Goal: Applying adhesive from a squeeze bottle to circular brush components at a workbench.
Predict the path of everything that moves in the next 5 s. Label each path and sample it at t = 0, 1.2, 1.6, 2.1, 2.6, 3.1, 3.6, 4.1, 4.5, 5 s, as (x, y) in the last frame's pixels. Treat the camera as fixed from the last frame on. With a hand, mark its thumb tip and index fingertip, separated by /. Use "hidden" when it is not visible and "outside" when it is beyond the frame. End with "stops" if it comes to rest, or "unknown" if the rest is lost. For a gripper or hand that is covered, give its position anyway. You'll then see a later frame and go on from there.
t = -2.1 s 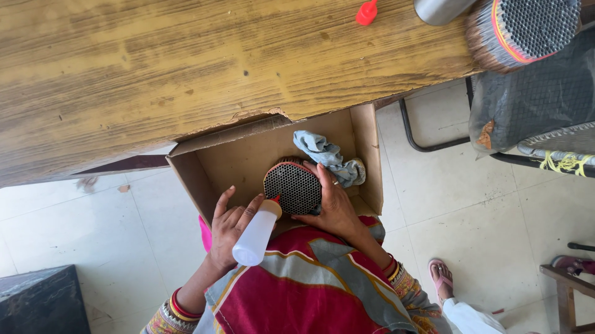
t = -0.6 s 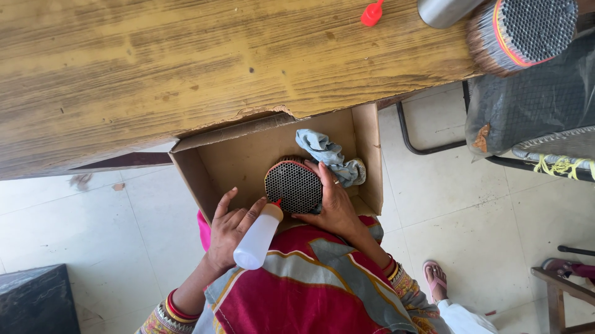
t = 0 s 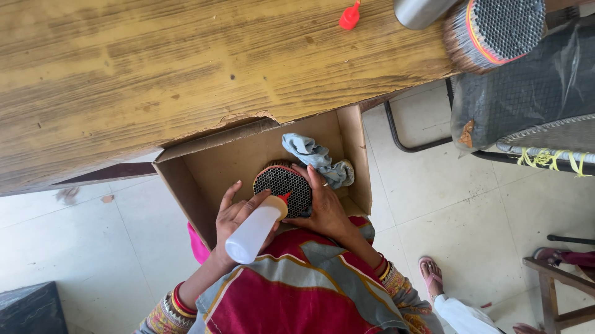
white squeeze bottle with red nozzle: (256, 230) (243, 246) (248, 243) (248, 244) (248, 247) (248, 248) (246, 252) (246, 252) (245, 253) (227, 244)
round banded bundle of brush heads: (283, 190) (269, 186) (268, 186) (269, 187) (269, 185) (270, 183) (272, 182) (271, 183) (273, 182) (278, 180)
left hand: (277, 219)/(270, 211) (262, 232)/(252, 212) (264, 230)/(253, 203) (261, 230)/(254, 205) (259, 232)/(253, 207) (257, 234)/(254, 208) (259, 236)/(254, 211) (257, 237)/(254, 211) (259, 239)/(254, 213) (251, 233)/(245, 225)

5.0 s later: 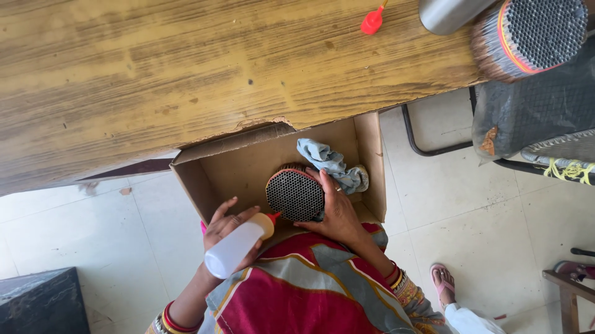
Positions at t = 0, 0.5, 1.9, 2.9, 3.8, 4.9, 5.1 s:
white squeeze bottle with red nozzle: (238, 246) (248, 221) (248, 171) (256, 174) (216, 176) (245, 221) (250, 221)
round banded bundle of brush heads: (295, 193) (305, 185) (305, 223) (305, 223) (305, 223) (304, 180) (305, 180)
light blue rag: (332, 165) (332, 165) (327, 168) (314, 183) (352, 155) stops
left hand: (262, 237)/(256, 228) (266, 207)/(258, 190) (262, 167)/(272, 164) (258, 170)/(281, 176) (210, 171)/(245, 171) (263, 211)/(252, 185) (267, 208)/(260, 195)
right hand: (296, 225)/(325, 167) (296, 225)/(325, 168) (331, 160)/(333, 142) (313, 174)/(319, 175) (310, 206)/(319, 189) (291, 217)/(320, 164) (291, 218)/(320, 164)

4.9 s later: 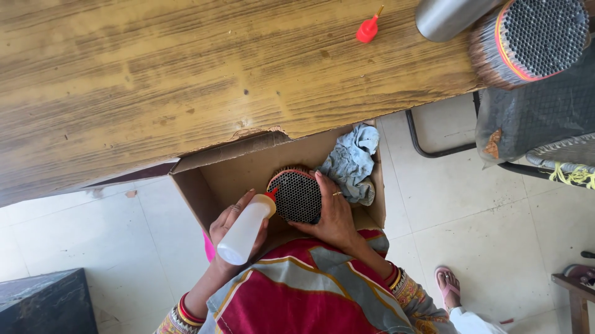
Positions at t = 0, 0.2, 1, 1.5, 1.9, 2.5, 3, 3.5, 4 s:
white squeeze bottle with red nozzle: (246, 229) (251, 229) (256, 233) (259, 235) (260, 234) (260, 239) (260, 240) (260, 244) (260, 246)
left hand: (264, 219)/(253, 194) (267, 216)/(260, 204) (273, 219)/(263, 201) (276, 221)/(265, 206) (274, 222)/(260, 196) (274, 224)/(262, 204) (274, 226)/(261, 201) (275, 229)/(263, 203) (275, 232)/(262, 206)

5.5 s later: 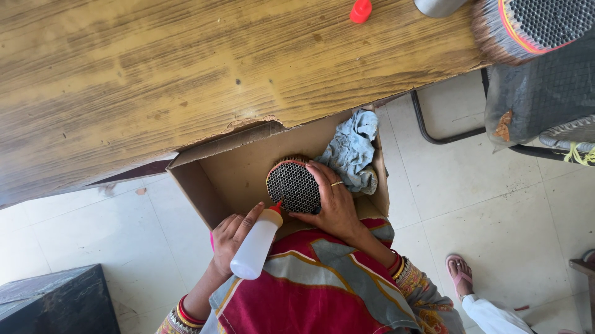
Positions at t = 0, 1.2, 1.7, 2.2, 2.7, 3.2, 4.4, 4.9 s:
white squeeze bottle with red nozzle: (257, 244) (257, 248) (256, 250) (255, 251) (254, 251) (250, 240) (266, 227) (267, 226)
left hand: (272, 230)/(261, 203) (272, 235)/(261, 206) (272, 238)/(262, 208) (271, 238)/(263, 211) (269, 239)/(261, 210) (270, 231)/(262, 204) (282, 212)/(269, 187) (278, 213)/(271, 190)

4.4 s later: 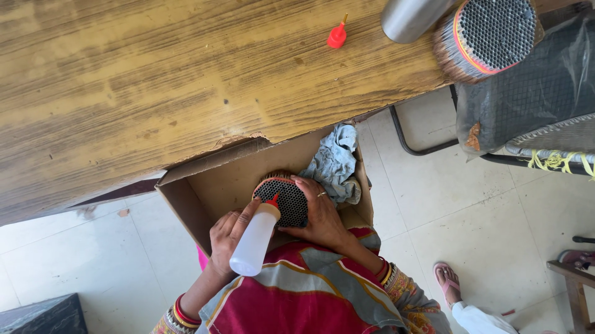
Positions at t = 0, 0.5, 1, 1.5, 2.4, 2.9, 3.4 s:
white squeeze bottle with red nozzle: (255, 239) (255, 238) (234, 236) (240, 234) (242, 241) stops
left hand: (270, 224)/(256, 200) (266, 226)/(258, 203) (250, 220)/(240, 205) (253, 220)/(237, 197) (256, 226)/(240, 202) stops

